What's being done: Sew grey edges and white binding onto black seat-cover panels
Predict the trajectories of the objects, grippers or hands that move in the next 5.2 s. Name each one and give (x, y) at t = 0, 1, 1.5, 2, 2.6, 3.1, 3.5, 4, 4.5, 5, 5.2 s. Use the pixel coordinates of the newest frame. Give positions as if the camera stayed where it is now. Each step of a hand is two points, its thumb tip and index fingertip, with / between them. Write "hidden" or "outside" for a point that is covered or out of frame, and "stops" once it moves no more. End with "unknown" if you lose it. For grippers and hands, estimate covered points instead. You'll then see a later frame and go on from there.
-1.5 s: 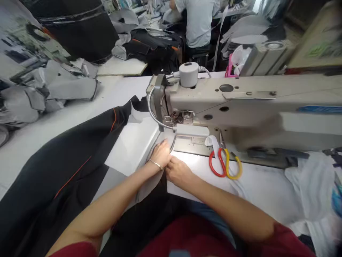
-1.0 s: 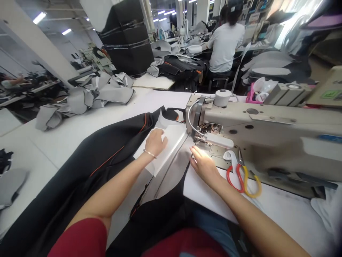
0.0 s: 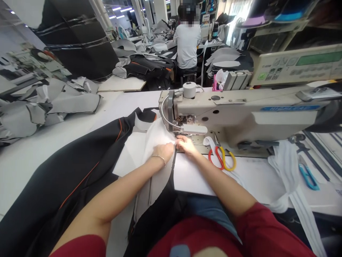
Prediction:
black and grey seat cover with orange trim and white flaps: (104, 177) (107, 174) (111, 171) (111, 171) (111, 171) (112, 177) (112, 177) (112, 176) (112, 175) (113, 173) (114, 170)
left hand: (170, 147)/(171, 147) (173, 145)/(176, 144) (175, 145)/(176, 141) (176, 144)/(176, 139) (173, 152)/(172, 155) (167, 163)/(169, 165) (170, 169)/(171, 169) (171, 170)/(172, 166) (169, 160)/(171, 158) stops
right hand: (178, 143)/(175, 137) (176, 138)/(176, 140) (177, 142)/(175, 139) (178, 142)/(176, 140) (183, 152)/(182, 154) (178, 182)/(177, 185) (179, 206)/(183, 206) (176, 210)/(172, 202) (179, 178)/(176, 178) (174, 174)/(172, 171) (174, 174)/(172, 172)

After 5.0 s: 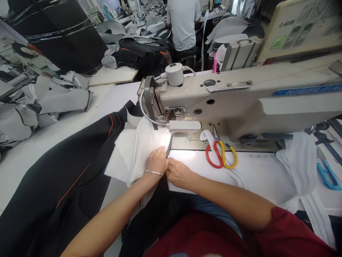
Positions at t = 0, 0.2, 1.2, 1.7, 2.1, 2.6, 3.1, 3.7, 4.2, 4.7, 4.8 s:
black and grey seat cover with orange trim and white flaps: (97, 178) (99, 176) (100, 178) (102, 180) (103, 180) (110, 179) (108, 178) (102, 178) (99, 179) (102, 177) (102, 177)
left hand: (163, 157)/(166, 157) (164, 157)/(166, 156) (161, 163)/(165, 163) (163, 173)/(168, 165) (158, 165)/(164, 163) (157, 164)/(162, 164) (160, 164)/(165, 165) (168, 165)/(167, 161) (163, 161)/(164, 163) stops
right hand: (167, 174)/(166, 170) (167, 174)/(166, 171) (166, 181)/(168, 181) (166, 180)/(168, 182) (165, 181)/(168, 182) (165, 180)/(166, 182) (167, 179)/(167, 180) (170, 172)/(174, 166) (169, 178)/(166, 167) (169, 173)/(169, 172) (169, 172)/(170, 173)

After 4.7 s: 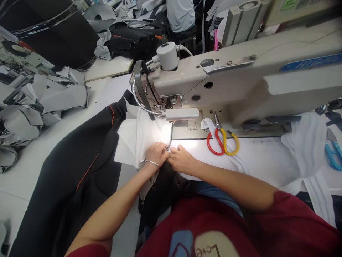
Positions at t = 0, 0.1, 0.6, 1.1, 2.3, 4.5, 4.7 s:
black and grey seat cover with orange trim and white flaps: (107, 168) (107, 168) (106, 168) (105, 165) (111, 156) (114, 147) (114, 141)
left hand: (165, 151)/(165, 155) (165, 151)/(166, 154) (168, 156)/(168, 153) (165, 151)/(167, 151) (169, 131)/(170, 131) (167, 132)/(170, 134) (170, 129)/(172, 132)
right hand: (171, 162)/(171, 162) (171, 161)/(173, 162) (171, 163)/(178, 167) (171, 165)/(168, 155) (174, 143)/(172, 142) (172, 148)/(170, 152) (169, 145)/(170, 148)

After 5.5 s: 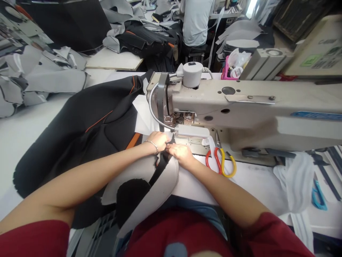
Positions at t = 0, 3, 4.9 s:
black and grey seat cover with orange trim and white flaps: (110, 139) (116, 122) (115, 123)
right hand: (169, 150)/(167, 152) (166, 148)/(165, 142) (166, 149)/(165, 148)

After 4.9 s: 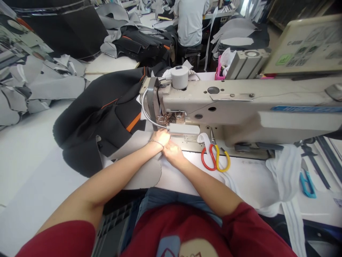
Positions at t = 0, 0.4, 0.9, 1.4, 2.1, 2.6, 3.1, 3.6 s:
left hand: (168, 137)/(169, 138) (166, 139)/(164, 139) (168, 143)/(165, 144) (167, 140)/(167, 138) (166, 141)/(165, 141) (167, 138)/(168, 138) stops
right hand: (164, 148)/(162, 146) (161, 160)/(161, 158) (158, 158)/(154, 152) (158, 154)/(156, 151) (161, 155)/(159, 154) (160, 155)/(159, 155) (162, 153)/(160, 151) (162, 153)/(160, 151)

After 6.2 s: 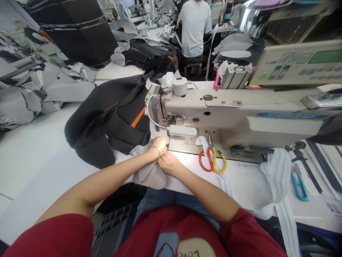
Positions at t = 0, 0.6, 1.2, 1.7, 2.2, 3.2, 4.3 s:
black and grey seat cover with orange trim and white flaps: (119, 125) (120, 123) (119, 123) (120, 121) (120, 118) (120, 114) (124, 110)
right hand: (160, 160)/(159, 160) (163, 154)/(162, 153) (159, 162)/(160, 165) (162, 156)/(162, 157) (162, 151)/(162, 151) (158, 154)/(159, 145) (163, 149)/(159, 144)

